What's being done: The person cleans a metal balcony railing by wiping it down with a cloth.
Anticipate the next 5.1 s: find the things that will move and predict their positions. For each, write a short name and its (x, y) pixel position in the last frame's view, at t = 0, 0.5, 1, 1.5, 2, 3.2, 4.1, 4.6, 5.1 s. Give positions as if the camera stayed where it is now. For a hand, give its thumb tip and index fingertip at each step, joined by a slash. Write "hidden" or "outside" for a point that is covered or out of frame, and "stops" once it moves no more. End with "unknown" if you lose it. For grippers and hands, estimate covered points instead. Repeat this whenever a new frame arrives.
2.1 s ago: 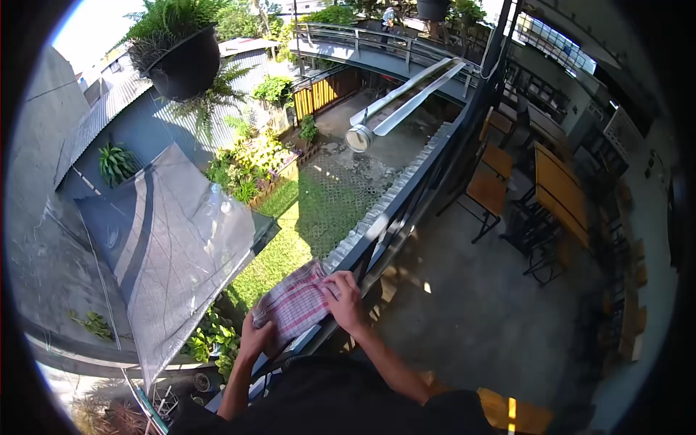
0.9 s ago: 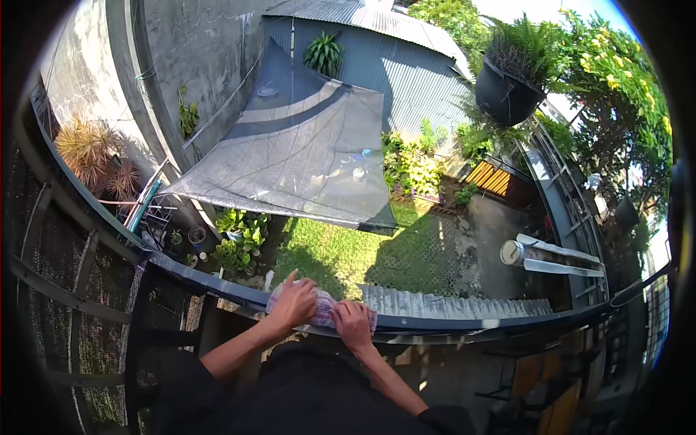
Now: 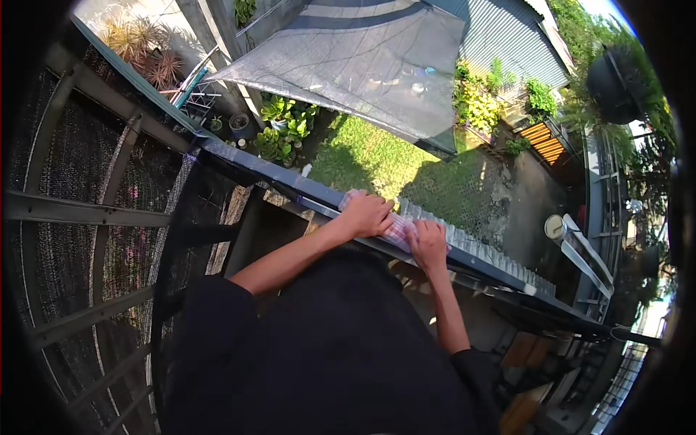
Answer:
pink and white plaid cloth: (396, 226) (386, 225) (412, 239) (405, 233) stops
left hand: (388, 217)/(381, 213) (364, 224)/(382, 205) (401, 258)/(418, 223) (401, 54)/(480, 41) unknown
right hand: (406, 230)/(414, 226) (398, 221)/(402, 219) (426, 234)/(432, 233) (427, 231)/(430, 234) (427, 234)/(431, 234) (426, 238)/(431, 231) (429, 231)/(432, 229) stops

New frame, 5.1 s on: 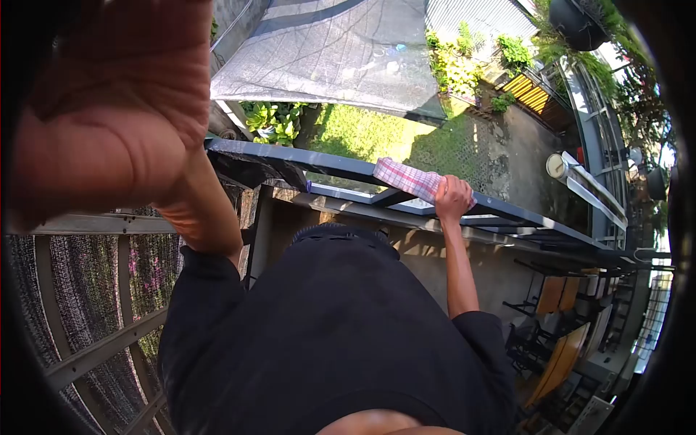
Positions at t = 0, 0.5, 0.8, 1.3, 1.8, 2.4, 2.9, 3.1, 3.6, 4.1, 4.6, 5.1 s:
pink and white plaid cloth: (423, 184) (423, 185) (422, 184) (420, 183) (422, 181) (397, 178) (297, 160) (252, 153) (350, 168) (297, 161) (291, 159) (405, 184)
right hand: (442, 179)/(444, 180) (442, 179)/(445, 180) (442, 178)/(444, 180) (437, 179)/(440, 178) (432, 198)/(437, 185) (406, 185)/(417, 169) (308, 169)/(308, 145) (262, 162)/(258, 139) (364, 176)/(364, 158) (311, 164)/(314, 147) (306, 162)/(304, 147) (422, 181)/(426, 176)

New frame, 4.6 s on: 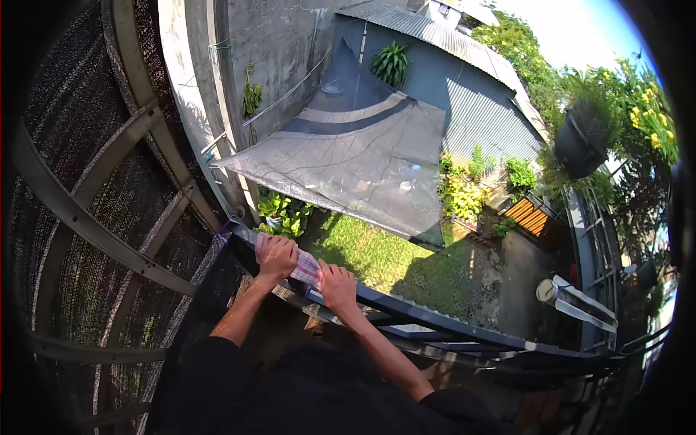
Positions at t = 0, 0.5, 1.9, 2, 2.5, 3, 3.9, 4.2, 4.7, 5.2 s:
pink and white plaid cloth: (306, 269) (402, 311) (379, 298) (371, 295) (271, 246) (343, 280) (465, 327) (422, 313) (334, 280) (273, 250)
left hand: (297, 248)/(294, 247) (399, 304)/(389, 299) (374, 295)/(366, 290) (365, 293)/(358, 288) (266, 237)/(264, 230) (336, 274)/(333, 268) (452, 335)/(463, 319) (405, 323)/(420, 303) (307, 280)/(319, 265) (261, 250)/(270, 238)
right hand: (319, 275)/(320, 262) (417, 311)/(421, 306) (393, 300)/(395, 297) (381, 294)/(383, 293) (280, 263)/(281, 239) (355, 294)/(352, 276) (472, 328)/(473, 320) (428, 326)/(433, 307) (357, 298)/(349, 278) (288, 266)/(279, 247)

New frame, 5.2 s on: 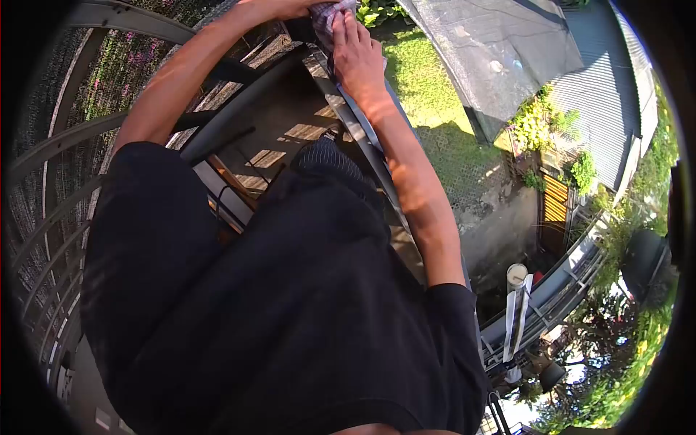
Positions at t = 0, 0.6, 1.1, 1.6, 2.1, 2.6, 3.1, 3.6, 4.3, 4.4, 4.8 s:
pink and white plaid cloth: (329, 17) (372, 67) (441, 213) (447, 232) (457, 253) (432, 190) (449, 235) (436, 202) (445, 222) (443, 217) (454, 250)
left hand: (313, 11)/(334, 3) (347, 76)/(379, 50) (444, 230)/(469, 210) (459, 239)/(462, 222) (455, 257)/(469, 243) (443, 185)/(437, 171) (445, 241)/(455, 224) (440, 195)/(439, 182) (442, 220)/(450, 207) (441, 213)/(447, 200) (451, 257)/(466, 245)
right hand: (335, 45)/(339, 17) (372, 102)/(380, 71) (427, 219)/(447, 210) (433, 237)/(454, 230) (446, 259)/(464, 250) (423, 205)/(444, 191) (452, 251)/(460, 246) (431, 221)/(451, 213) (439, 237)/(456, 231) (437, 235)/(455, 229) (451, 265)/(465, 260)

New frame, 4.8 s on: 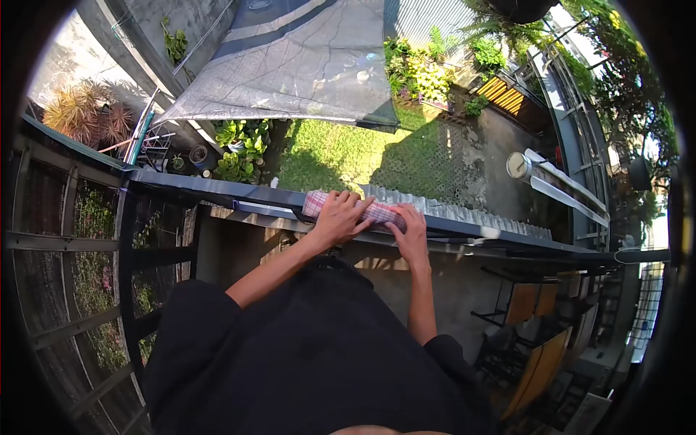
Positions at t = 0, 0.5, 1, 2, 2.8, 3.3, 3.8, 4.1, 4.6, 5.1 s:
pink and white plaid cloth: (370, 212) (297, 200) (391, 215) (398, 219) (389, 217) (364, 209) (400, 219) (375, 214) (397, 218) (345, 208)
left hand: (371, 219)/(370, 197) (292, 201)/(288, 185) (390, 220)/(388, 201) (398, 217)/(392, 202) (390, 210)/(382, 199) (357, 206)/(351, 196) (397, 214)/(392, 203) (367, 208)/(361, 199) (396, 212)/(390, 200) (336, 200)/(330, 191)
right hand: (389, 224)/(392, 207) (321, 227)/(317, 210) (410, 216)/(413, 212) (414, 215)/(417, 210) (402, 214)/(406, 209) (373, 219)/(381, 202) (421, 214)/(423, 212) (401, 218)/(405, 208) (419, 214)/(423, 212) (371, 219)/(380, 204)

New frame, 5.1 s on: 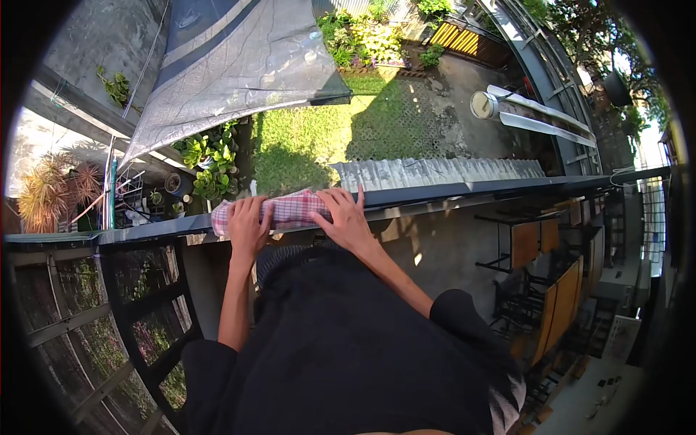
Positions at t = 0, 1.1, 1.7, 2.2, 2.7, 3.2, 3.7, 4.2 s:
pink and white plaid cloth: (283, 211) (205, 221) (194, 226) (137, 231) (119, 232) (193, 226) (120, 236) (133, 232)
left hand: (272, 205)/(264, 197) (199, 233)/(199, 209) (211, 220)/(210, 205) (145, 227)/(145, 220) (120, 226)/(122, 224) (208, 219)/(208, 209) (120, 231)/(120, 225) (138, 224)/(138, 222)
right hand: (312, 214)/(319, 194) (391, 157)/(396, 169) (389, 155)/(395, 168) (385, 154)/(391, 168) stops

